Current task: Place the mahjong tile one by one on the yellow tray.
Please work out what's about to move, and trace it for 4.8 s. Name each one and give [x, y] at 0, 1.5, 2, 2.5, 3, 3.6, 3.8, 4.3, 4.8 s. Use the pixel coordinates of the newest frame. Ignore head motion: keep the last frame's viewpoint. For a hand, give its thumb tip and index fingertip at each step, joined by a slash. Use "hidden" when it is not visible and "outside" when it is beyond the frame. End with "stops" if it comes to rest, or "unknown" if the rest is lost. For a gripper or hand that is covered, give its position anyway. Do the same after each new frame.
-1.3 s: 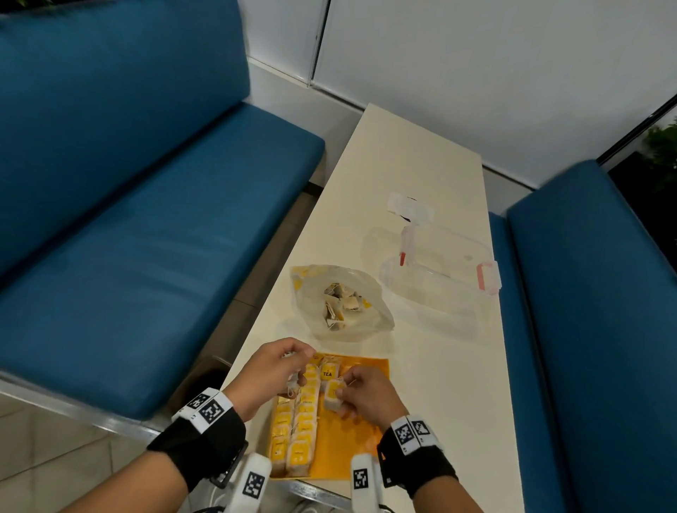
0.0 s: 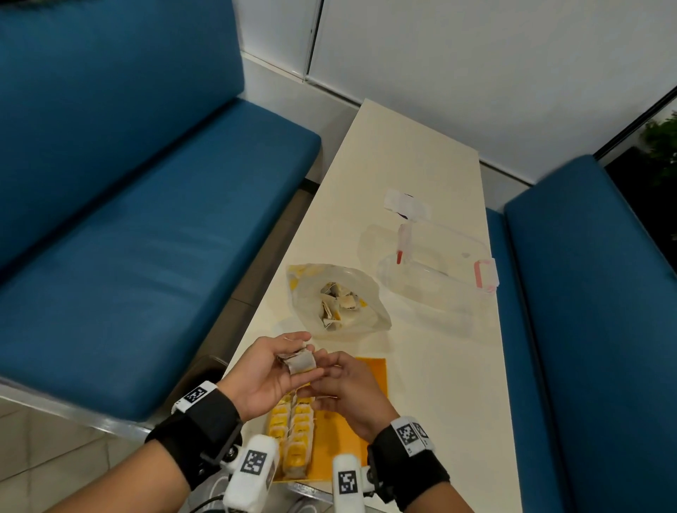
yellow-and-white tile: hidden [326, 361] [345, 352] [327, 395] stops
yellow-and-white tile: hidden hidden hidden hidden hidden [306, 367] [307, 361] [309, 360] [327, 361]
left hand: [304, 347]/[314, 339] [332, 370]/[333, 359] [323, 342]/[328, 341] [298, 326]/[315, 338] [303, 351]/[314, 340] [299, 353]/[310, 338] [308, 344]/[311, 334] [304, 346]/[307, 332] [297, 341]/[301, 330]
right hand: [310, 383]/[315, 366] [333, 358]/[326, 350] [349, 355]/[352, 355] [330, 396]/[334, 391] [337, 376]/[339, 372] [310, 368]/[315, 358] [298, 372]/[313, 364] [313, 371]/[308, 363] [331, 362]/[331, 360]

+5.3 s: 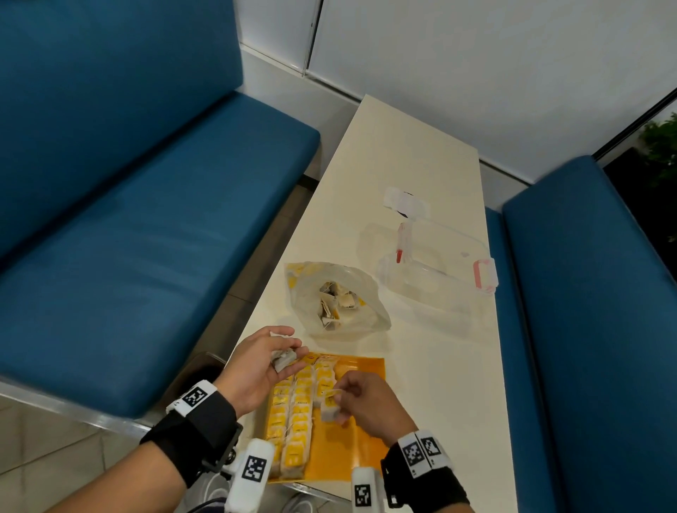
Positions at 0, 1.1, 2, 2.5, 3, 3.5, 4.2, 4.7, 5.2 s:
yellow-and-white tile: hidden hidden [318, 346] [323, 364] [341, 380] [324, 413] [324, 400] stops
yellow-and-white tile: hidden hidden hidden [300, 367] [295, 370] [291, 373] [309, 364] [323, 357] [340, 366]
left hand: [293, 342]/[296, 332] [272, 319]/[301, 333] [293, 334]/[314, 343] [329, 375]/[325, 371] [310, 358]/[314, 359] [293, 353]/[306, 342] [311, 338]/[323, 329] [326, 353]/[328, 333] [312, 351]/[316, 349]
right hand: [337, 395]/[335, 397] [324, 371]/[330, 366] [327, 345]/[327, 348] [330, 359]/[332, 362] [348, 380]/[350, 381] [329, 411]/[334, 405] [309, 359]/[307, 346] [325, 355]/[324, 343] [343, 363]/[346, 364]

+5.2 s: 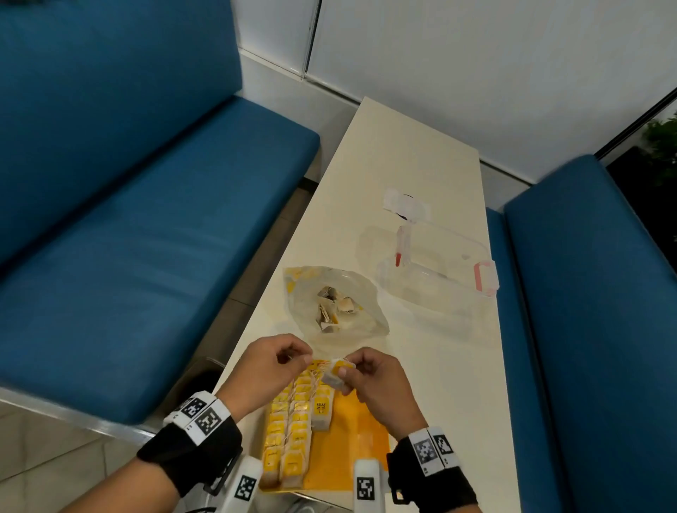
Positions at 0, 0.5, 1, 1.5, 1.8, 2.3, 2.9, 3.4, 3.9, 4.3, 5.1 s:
translucent plastic bag: [335, 305] [335, 305] [335, 305] [335, 305] [346, 295] [326, 296] [330, 291] [338, 286] [361, 294] [326, 291] [326, 291]
yellow-and-white tile: [338, 372] [324, 432] [322, 426] stops
large handful of yellow-and-white tiles: hidden hidden hidden hidden hidden hidden hidden [351, 300] [352, 276] [342, 323] [326, 367]
left hand: [309, 358]/[313, 355] [283, 362]/[288, 350] [299, 349]/[291, 342] [308, 349]/[310, 358] [344, 312]/[341, 321] [315, 313]/[315, 307] [311, 304]/[321, 279] [332, 290]/[339, 290] [365, 274]/[368, 261] [359, 310]/[366, 307] [336, 328]/[354, 342]
right hand: [340, 369]/[344, 371] [328, 432]/[327, 423] [328, 407]/[339, 400] [371, 330]/[385, 326] [379, 333]/[378, 342] [359, 328]/[361, 338] [367, 318]/[369, 325] [386, 304]/[384, 309] [389, 298]/[397, 290] [367, 305]/[367, 283] [341, 348]/[339, 325]

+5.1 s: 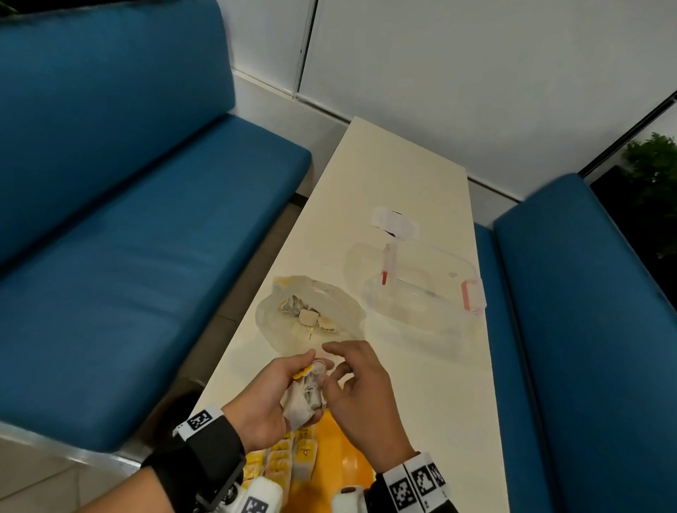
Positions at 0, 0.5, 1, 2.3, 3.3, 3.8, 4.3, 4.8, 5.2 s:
large handful of yellow-and-white tiles: [305, 393] [295, 378] [292, 376] [287, 385] [301, 388] [318, 404] [311, 404] [313, 388] [292, 391]
yellow-and-white tile: hidden hidden hidden [320, 361] [361, 345] [359, 354] [347, 384] [344, 392] [322, 451]
left hand: [317, 351]/[335, 365] [303, 352]/[315, 357] [296, 353]/[311, 358] [298, 342]/[314, 354] [329, 372]/[314, 361] [343, 387]/[347, 383] [338, 377]/[341, 375] [341, 380]/[342, 377] [307, 380]/[310, 372]
right hand: [321, 373]/[318, 348] [272, 403]/[287, 378] [287, 398]/[292, 384] [322, 345]/[326, 351] [363, 334]/[363, 336] [364, 344]/[365, 345] [356, 374]/[355, 378] [346, 388]/[349, 385] [327, 446]/[333, 444]

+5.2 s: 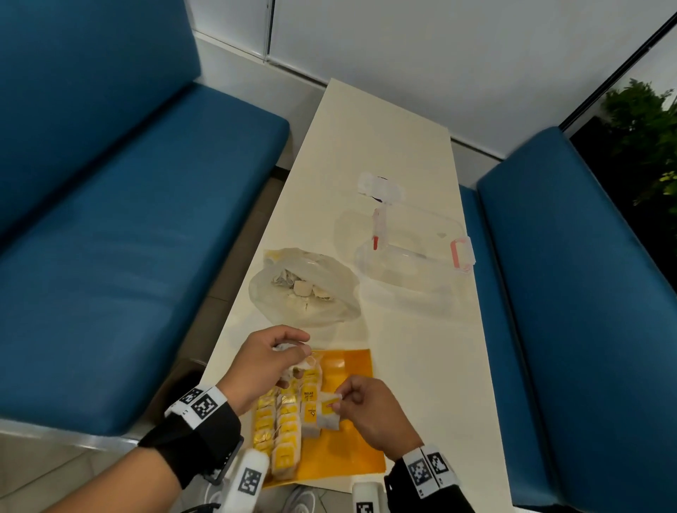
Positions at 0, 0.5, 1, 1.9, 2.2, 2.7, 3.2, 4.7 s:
large handful of yellow-and-white tiles: [295, 358] [289, 363] [288, 369] [291, 368] [295, 378] [286, 374] [292, 365] [290, 371]
yellow-and-white tile: [329, 409] [315, 441] [310, 429] [309, 418] [309, 418] [309, 418] [309, 418] hidden
yellow-and-white tile: hidden hidden hidden hidden [310, 369] [328, 362] [330, 365] [311, 416]
left hand: [308, 346]/[311, 338] [303, 352]/[306, 347] [303, 354]/[304, 350] [308, 341]/[309, 347] [319, 337]/[324, 353] [308, 352]/[315, 345] [320, 368]/[321, 361] [308, 356]/[310, 339]
right hand: [333, 404]/[339, 402] [321, 439]/[324, 434] [314, 421]/[315, 418] [319, 395]/[324, 377] [311, 375]/[310, 362] [332, 362]/[336, 365] [336, 363]/[338, 364] [317, 411]/[317, 408]

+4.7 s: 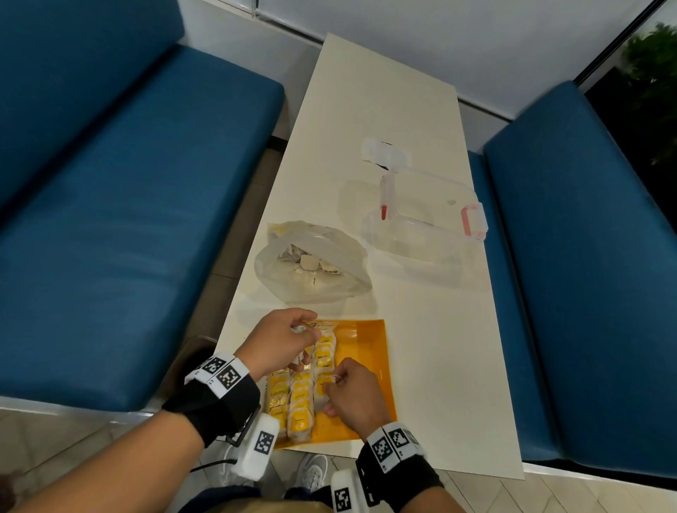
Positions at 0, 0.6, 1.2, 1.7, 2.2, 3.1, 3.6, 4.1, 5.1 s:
large handful of yellow-and-white tiles: [301, 347] [301, 341] [299, 351] [297, 352] [315, 346] [293, 336] [292, 337] [294, 345] [313, 345]
yellow-and-white tile: hidden [321, 338] [323, 341] [345, 349] [340, 347] [329, 412] [325, 402] stops
left hand: [319, 331]/[321, 314] [315, 325]/[323, 318] [320, 339]/[323, 328] [316, 333]/[323, 321] [344, 353]/[340, 354] [316, 339]/[319, 322] [314, 339]/[317, 323] [313, 320]/[317, 320] [315, 304]/[337, 324]
right hand: [331, 384]/[331, 381] [324, 351]/[329, 341] [342, 354]/[334, 331] [353, 341]/[346, 341] [348, 340]/[347, 334] [332, 408]/[335, 405] [328, 399]/[332, 393] [333, 369]/[337, 357] [311, 356]/[316, 337]

